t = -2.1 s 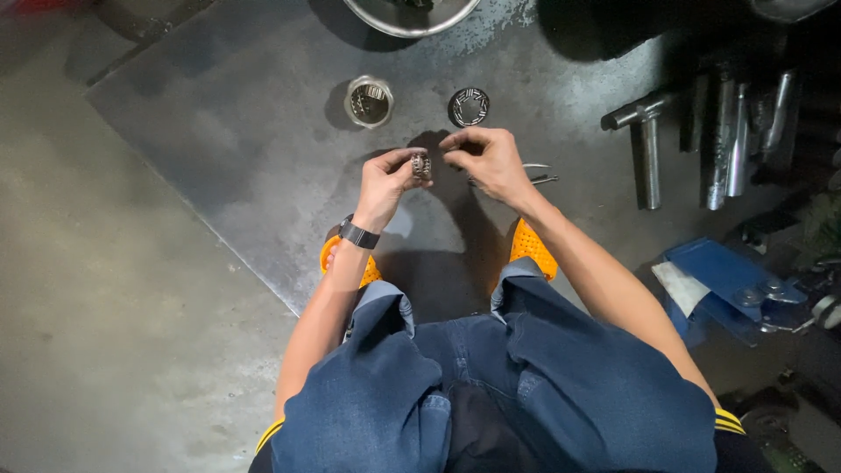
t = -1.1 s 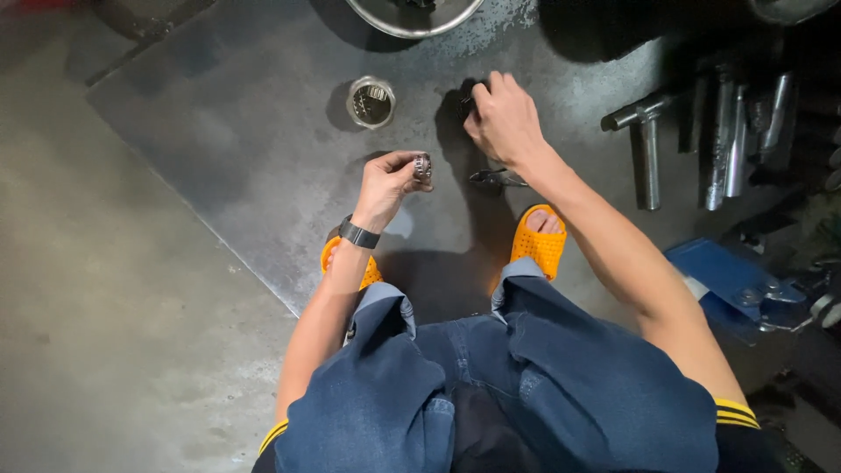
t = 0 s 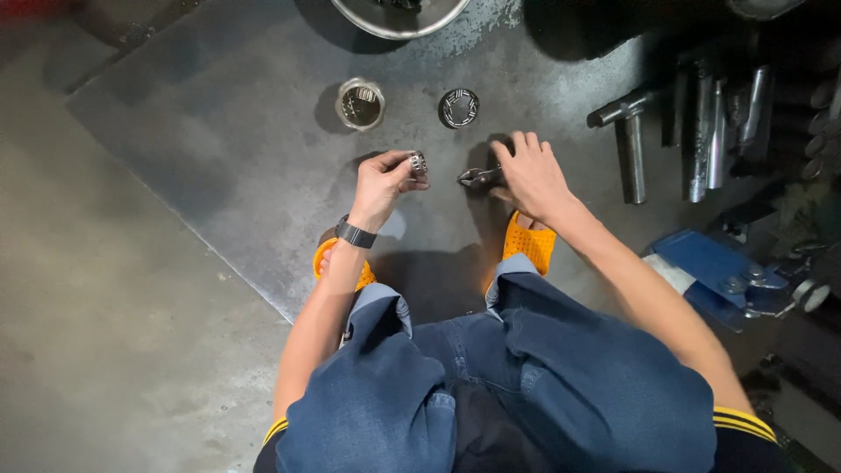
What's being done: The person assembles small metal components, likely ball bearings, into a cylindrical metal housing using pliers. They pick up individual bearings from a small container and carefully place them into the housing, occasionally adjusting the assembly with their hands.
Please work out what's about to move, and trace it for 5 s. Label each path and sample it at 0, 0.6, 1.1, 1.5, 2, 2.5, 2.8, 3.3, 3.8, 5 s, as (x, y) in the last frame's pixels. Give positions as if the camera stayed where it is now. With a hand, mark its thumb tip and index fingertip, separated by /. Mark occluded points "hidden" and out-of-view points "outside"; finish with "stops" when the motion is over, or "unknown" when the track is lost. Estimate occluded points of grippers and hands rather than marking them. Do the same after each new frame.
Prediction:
small metal roller bearing cage: (418, 164) (417, 163) (424, 172) (428, 177) (410, 164) (401, 154) (415, 150) (426, 157) (412, 151) (418, 152)
steel pliers: (491, 177) (477, 175) (460, 171) (457, 177) (471, 166) (475, 169) (475, 169) (475, 169) (475, 169) (500, 161)
left hand: (417, 163)/(419, 156) (418, 164)/(421, 156) (426, 171)/(428, 164) (431, 172)/(433, 164) (415, 161)/(414, 158) (402, 149)/(403, 144) (416, 148)/(417, 138) (424, 152)/(427, 144) (413, 147)/(414, 138) (419, 149)/(419, 142)
right hand: (497, 187)/(495, 147) (473, 186)/(488, 187) (469, 174)/(466, 148) (468, 179)/(473, 176) (483, 169)/(479, 145) (458, 114)/(465, 107) (431, 142)/(430, 131) (468, 113)/(469, 108) (460, 117)/(466, 110) (502, 187)/(504, 174)

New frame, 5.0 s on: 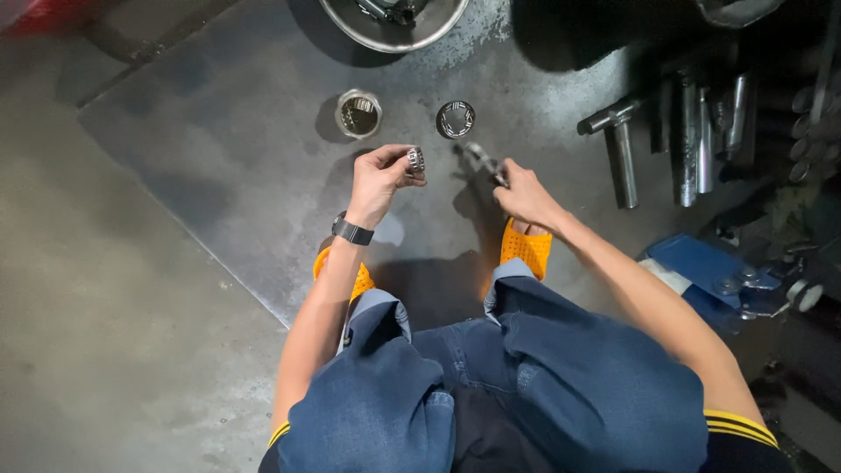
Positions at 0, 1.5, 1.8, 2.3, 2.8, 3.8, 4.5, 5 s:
steel pliers: (494, 168) (487, 152) (511, 148) (529, 148) (529, 148) (529, 148) (529, 148) (512, 154)
right hand: (497, 194)/(499, 181) (501, 168)/(505, 151) (510, 175)/(518, 147) (455, 126)/(457, 120) (426, 154)/(424, 143) (463, 126)/(468, 118) (428, 163)/(432, 147) (518, 181)/(523, 144)

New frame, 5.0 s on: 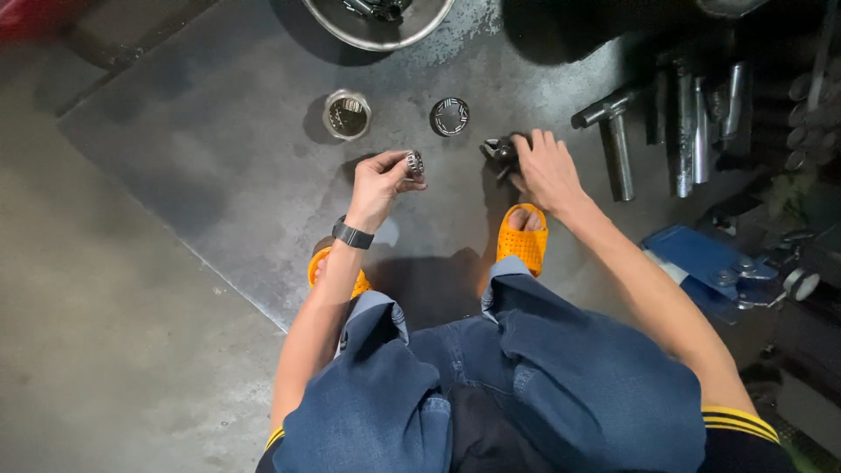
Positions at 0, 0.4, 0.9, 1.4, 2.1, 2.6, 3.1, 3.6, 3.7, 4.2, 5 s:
small metal roller bearing cage: (414, 164) (413, 163) (414, 168) (423, 174) (421, 172) (421, 172) (413, 191) (430, 188) (435, 165) (461, 158) (559, 156)
steel pliers: (507, 154) (506, 163) (456, 165) (451, 172) (452, 169) (467, 166) (539, 159) stops
shiny cylindrical steel pin: hidden hidden hidden hidden hidden hidden outside (724, 7) (655, 51) (475, 151) (546, 161)
left hand: (414, 162)/(417, 157) (413, 159)/(415, 153) (418, 165)/(419, 158) (422, 170)/(425, 163) (422, 171)/(424, 166) (420, 172)/(418, 162) (417, 203)/(414, 208) (429, 186)/(431, 195) (432, 173)/(437, 178) (468, 183)/(456, 133) outside
right hand: (513, 179)/(519, 142) (486, 165)/(492, 184) (467, 165)/(456, 130) (465, 169)/(455, 140) (465, 176)/(464, 148) (481, 175)/(476, 143) (583, 144)/(604, 114) (743, 9)/(767, 12) (666, 75)/(691, 42) (496, 174)/(501, 139) (578, 174)/(576, 152)

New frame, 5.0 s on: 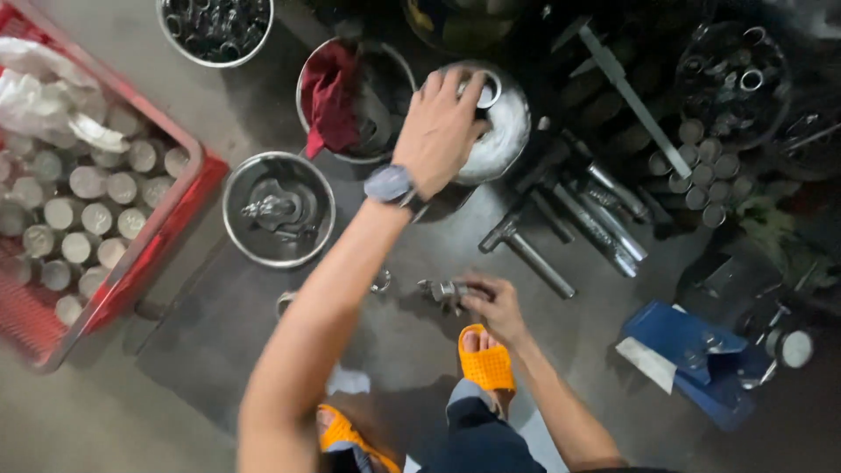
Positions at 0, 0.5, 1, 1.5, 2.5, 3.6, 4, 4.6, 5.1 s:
small metal roller bearing cage: (442, 292) (492, 267) (461, 275) (462, 287) hidden hidden hidden hidden hidden
shiny cylindrical steel pin: (449, 292) (503, 270) (473, 276) (474, 287) (438, 134) stops
metal connecting rod: (478, 91) (440, 225) (451, 273) (448, 285) (447, 142) (463, 154) stops
small clear jar of rollers: (284, 305) (284, 305) (284, 305) (284, 305) (284, 305) (348, 291) (356, 295) (357, 301) (362, 306)
round black jar lid: (380, 280) (380, 280) (380, 280) (380, 280) (380, 280) (376, 286) (377, 290) (389, 286) (383, 297)
left hand: (478, 130)/(476, 81) (436, 231)/(444, 200) (453, 287)/(451, 250) (454, 299)/(455, 264) (278, 264)/(273, 259) (342, 310)/(327, 283) (367, 316)/(334, 284) (364, 319)/(334, 288) (370, 326)/(344, 292)
right hand: (461, 302)/(459, 283) (505, 282)/(512, 262) (466, 288)/(475, 265) (467, 298)/(470, 278) (440, 167)/(423, 114) (366, 315)/(342, 285) (367, 319)/(344, 288) (378, 318)/(361, 283) (344, 319)/(364, 295)

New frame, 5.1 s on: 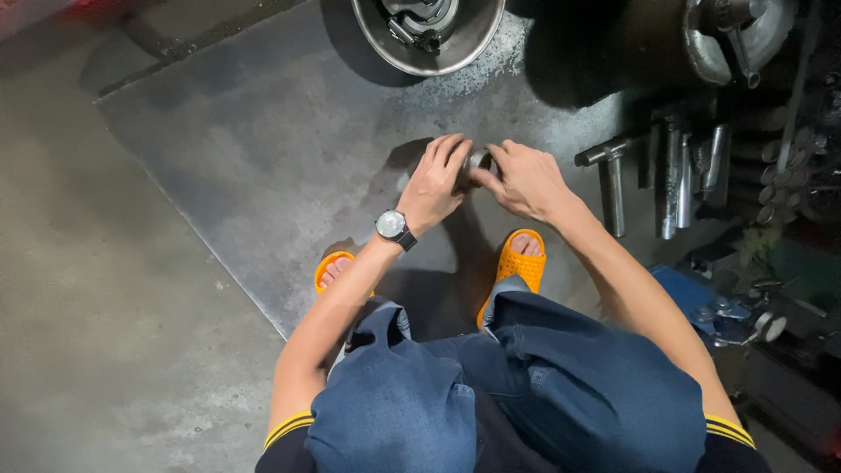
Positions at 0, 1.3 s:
small clear jar of rollers: (465, 167) (446, 136)
round black jar lid: (485, 167) (449, 126)
left hand: (460, 193)/(470, 141) (446, 159)/(434, 112)
right hand: (474, 170)/(491, 154) (544, 148)/(563, 101)

